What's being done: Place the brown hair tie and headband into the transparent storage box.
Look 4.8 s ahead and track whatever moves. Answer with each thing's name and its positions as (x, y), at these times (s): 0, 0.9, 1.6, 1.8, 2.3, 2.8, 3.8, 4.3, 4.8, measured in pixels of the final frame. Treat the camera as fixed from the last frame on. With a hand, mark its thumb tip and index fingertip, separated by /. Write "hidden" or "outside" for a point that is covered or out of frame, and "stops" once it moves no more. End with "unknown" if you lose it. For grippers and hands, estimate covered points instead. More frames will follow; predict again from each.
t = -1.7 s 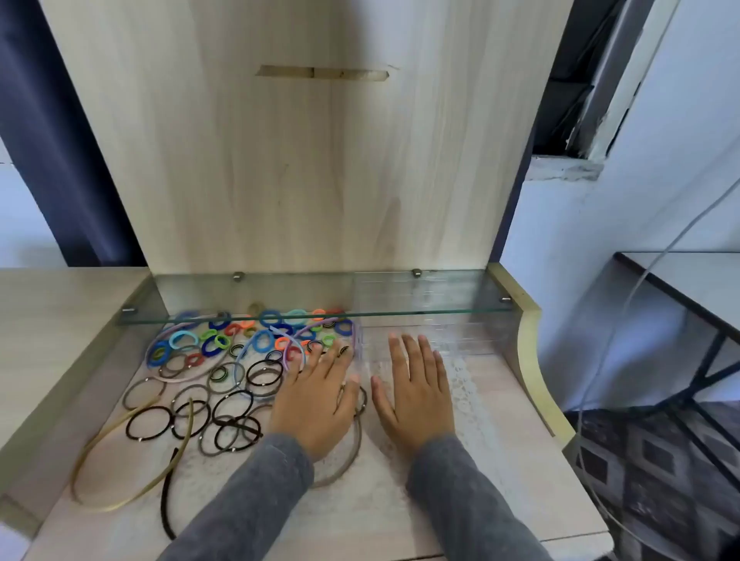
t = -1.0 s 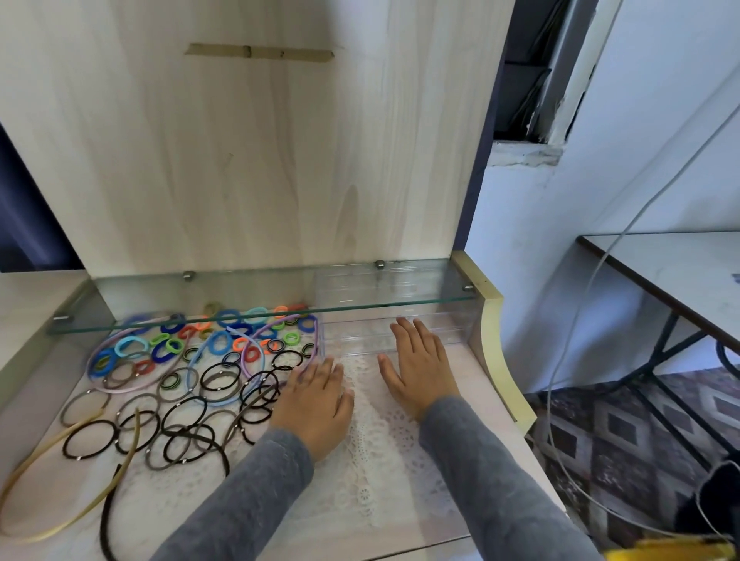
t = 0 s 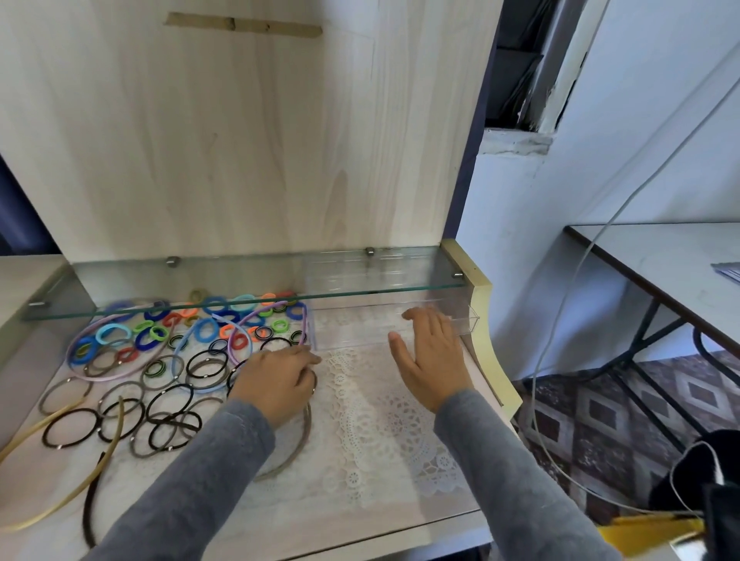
transparent storage box drawer: (390, 322) (393, 328) (395, 362) (396, 370) (397, 377) (397, 376) (402, 372) stops
black headband: (150, 488) (150, 488) (150, 488) (150, 488) (150, 488) (150, 488) (150, 488) (150, 488) (130, 501)
left hand: (310, 361)/(322, 350) (316, 333)/(315, 330) (318, 376)/(315, 373) (320, 384)/(318, 382) (322, 388)/(318, 385) (318, 383)/(318, 380) (238, 410)/(226, 374) (189, 470)/(194, 445) (176, 543)/(163, 537)
right hand: (393, 331)/(399, 317) (450, 317)/(472, 299) (467, 360)/(489, 335) (468, 368)/(490, 343) (465, 378)/(485, 357) (466, 374)/(480, 363) (279, 397)/(281, 363) (220, 480)/(231, 435) (240, 472)/(247, 464)

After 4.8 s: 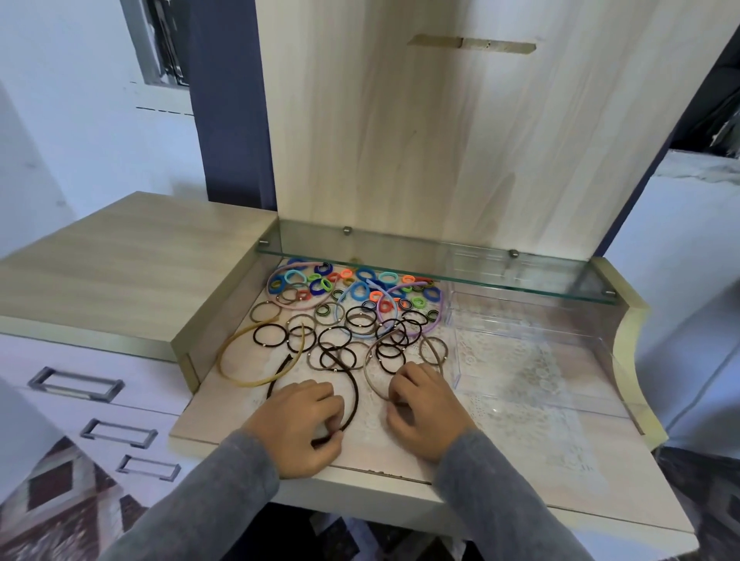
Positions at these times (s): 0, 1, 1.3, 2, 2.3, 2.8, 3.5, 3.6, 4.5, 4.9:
black headband: (312, 396) (336, 306) (338, 301) (343, 288) (339, 289) (301, 291) (242, 296) (241, 296) (241, 295) (254, 288)
brown headband: (402, 368) (395, 301) (386, 297) (371, 282) (352, 288) (309, 289) (249, 293) (247, 293) (247, 292) (261, 285)
mustard yellow headband: (261, 353) (261, 353) (261, 353) (261, 353) (261, 353) (261, 353) (281, 342) (287, 339) (282, 312) (288, 269)
left hand: (342, 436)/(333, 429) (339, 270)/(349, 272) (341, 260)/(350, 263) (349, 250)/(363, 252) (341, 251)/(358, 254) (304, 250)/(320, 253) (242, 253)/(256, 252) (240, 254)/(255, 253) (239, 254)/(254, 251) (247, 241)/(267, 243)
right hand: (387, 404)/(392, 400) (374, 273)/(370, 278) (362, 266)/(356, 271) (359, 252)/(355, 250) (345, 258)/(339, 257) (344, 252)/(341, 263) (320, 328)/(324, 322) (328, 322)/(332, 318) (295, 337)/(288, 333) (291, 262)/(288, 261)

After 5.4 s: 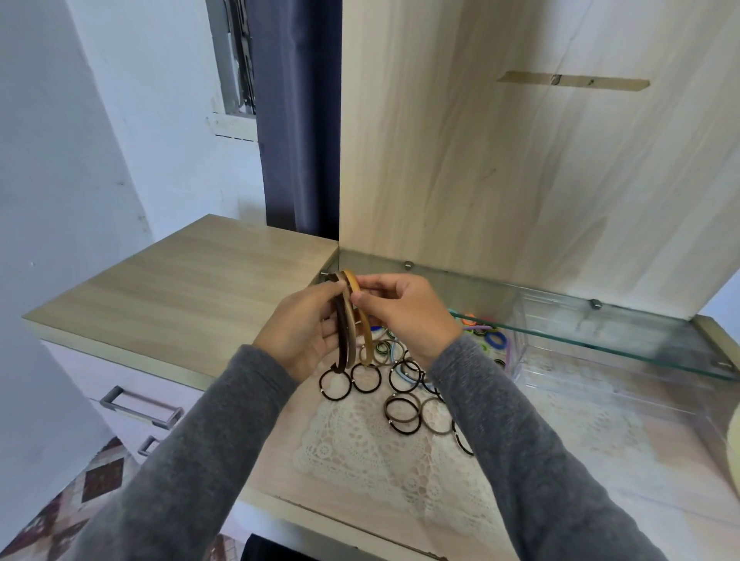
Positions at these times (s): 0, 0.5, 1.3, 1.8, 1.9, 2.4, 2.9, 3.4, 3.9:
black headband: (340, 323) (350, 325) (386, 331) (445, 336) (465, 335) (585, 359) (603, 408) (599, 422) (597, 432)
brown headband: (348, 320) (358, 323) (397, 330) (462, 339) (483, 339) (604, 365) (618, 411) (611, 426) (608, 436)
mustard yellow headband: (361, 317) (367, 318) (406, 329) (479, 338) (502, 340) (622, 371) (630, 414) (621, 430) (615, 439)
left hand: (343, 285)/(360, 290) (356, 290)/(369, 290) (361, 276)/(401, 295) (467, 336)/(461, 323) (470, 335)/(476, 324) (540, 339)/(562, 343) (562, 371)/(567, 379) (572, 383)/(572, 370) (564, 398)/(573, 398)
right hand: (351, 297)/(342, 282) (357, 302)/(353, 287) (381, 316)/(404, 279) (466, 289)/(481, 264) (491, 284)/(506, 261) (658, 334)/(670, 324) (660, 420)/(677, 413) (649, 436)/(665, 425) (657, 450)/(655, 435)

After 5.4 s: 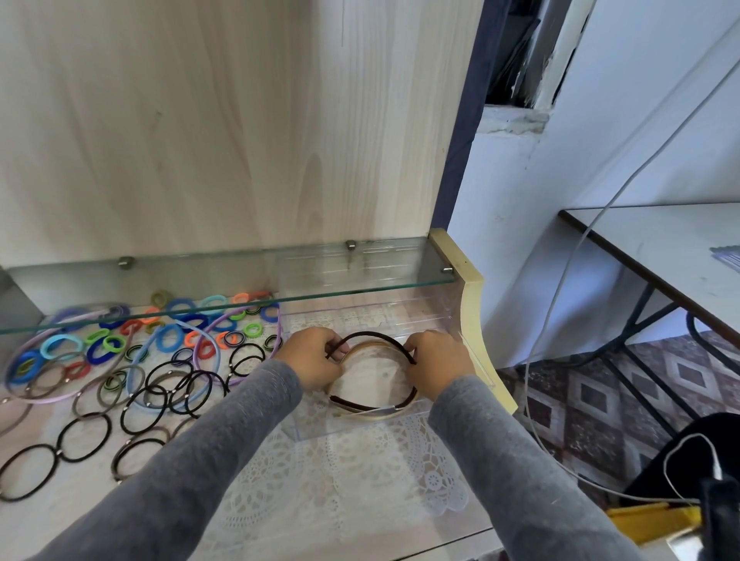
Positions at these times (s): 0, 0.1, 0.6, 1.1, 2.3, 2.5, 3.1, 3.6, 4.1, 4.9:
black headband: (371, 370) (371, 370) (371, 371) (373, 358) (372, 377) (374, 377) (371, 378) (370, 377) (404, 369) (430, 363)
brown headband: (372, 377) (372, 377) (372, 378) (370, 377) (373, 379) (374, 379) (371, 380) (370, 379) (405, 373) (431, 366)
mustard yellow headband: (373, 381) (374, 380) (373, 381) (372, 381) (374, 381) (375, 381) (372, 382) (371, 382) (407, 375) (431, 369)
left hand: (339, 362)/(350, 352) (341, 361)/(350, 352) (344, 353)/(346, 337) (336, 341)/(347, 331) (344, 359)/(348, 343) (354, 376)/(352, 346) (349, 407)/(354, 345) (356, 367)/(348, 342) (349, 370)/(349, 348) (307, 353)/(322, 340)
right hand: (411, 357)/(403, 346) (412, 356)/(403, 345) (413, 357)/(401, 347) (406, 343)/(404, 326) (416, 355)/(405, 346) (418, 354)/(406, 346) (416, 366)/(406, 347) (394, 358)/(390, 357) (432, 346)/(431, 359) (366, 347)/(363, 338)

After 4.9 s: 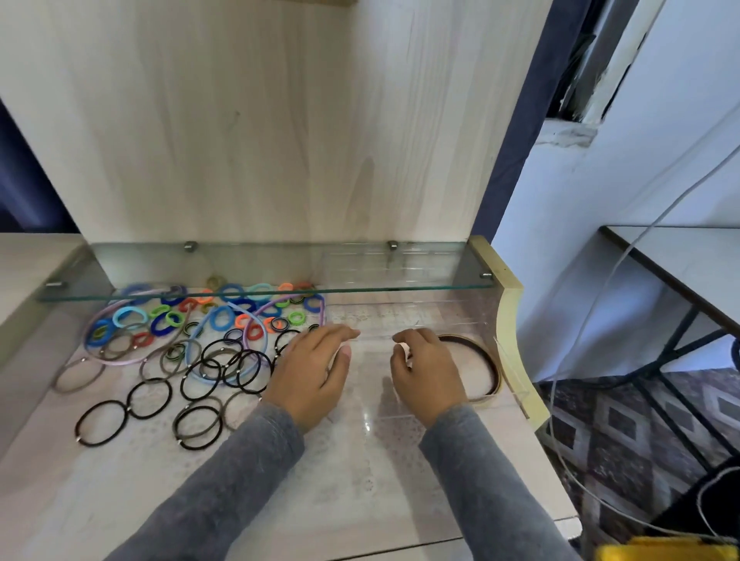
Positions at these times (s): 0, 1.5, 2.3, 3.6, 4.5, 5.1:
black hair tie: hidden (268, 400) (267, 399) (200, 458) (198, 465) (198, 465)
black hair tie: (198, 428) (198, 428) (194, 431) (194, 424) (195, 423) (206, 450)
brown hair tie: (243, 409) (243, 409) (243, 409) (243, 409) (256, 405) (269, 407)
left hand: (345, 344)/(357, 333) (167, 437)/(175, 430) (169, 460)/(178, 447) (143, 429)/(165, 411) (160, 428)/(162, 419) (200, 464)/(197, 462)
right hand: (398, 343)/(395, 335) (266, 417)/(270, 418) (274, 415)/(271, 414) (219, 462)/(222, 454) (263, 420)/(264, 415) (282, 431)/(284, 415)

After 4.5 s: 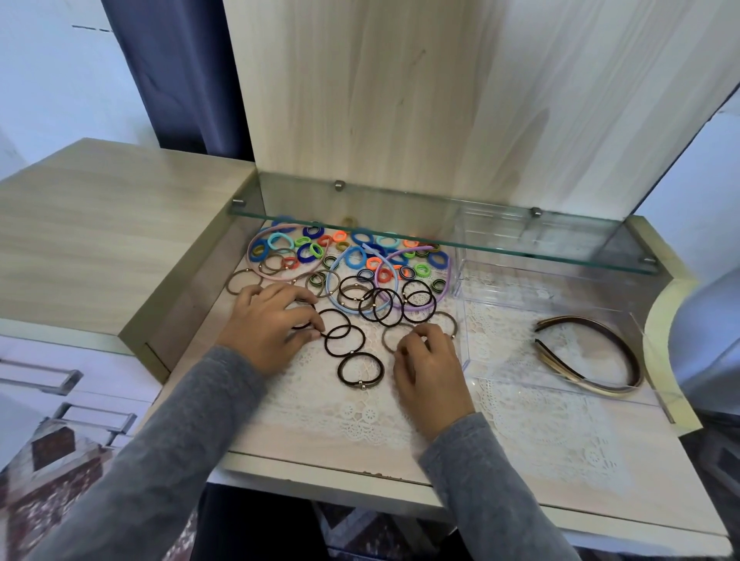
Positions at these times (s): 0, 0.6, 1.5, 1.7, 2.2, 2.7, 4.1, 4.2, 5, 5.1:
black hair tie: (343, 340) (362, 363) (363, 365) (363, 365) (363, 365) (363, 365) (363, 365) (363, 365) (361, 366) (366, 358)
dark brown-black hair tie: (334, 324) (334, 324) (334, 324) (346, 340) (336, 338) (339, 325) (366, 369) (365, 370) (367, 364) (371, 356)
brown hair tie: (399, 338) (409, 343) (398, 336) (367, 355) (363, 365) (361, 370) (361, 370) (361, 370) (360, 367) (365, 358)
left hand: (315, 337)/(318, 329) (354, 373)/(352, 371) (328, 350)/(332, 348) (319, 347)/(323, 344) (326, 353)/(324, 349) (313, 339)/(316, 337) (327, 350)/(341, 343) (329, 352)/(343, 343) (329, 343)/(344, 332) (330, 343)/(345, 329)
right hand: (401, 353)/(403, 349) (416, 367)/(420, 353) (412, 357)/(409, 355) (381, 366)/(381, 363) (384, 368)/(377, 357) (416, 359)/(402, 341) (377, 392)/(378, 383) (375, 388)/(376, 379) (368, 385)/(373, 377) (372, 375)/(375, 369)

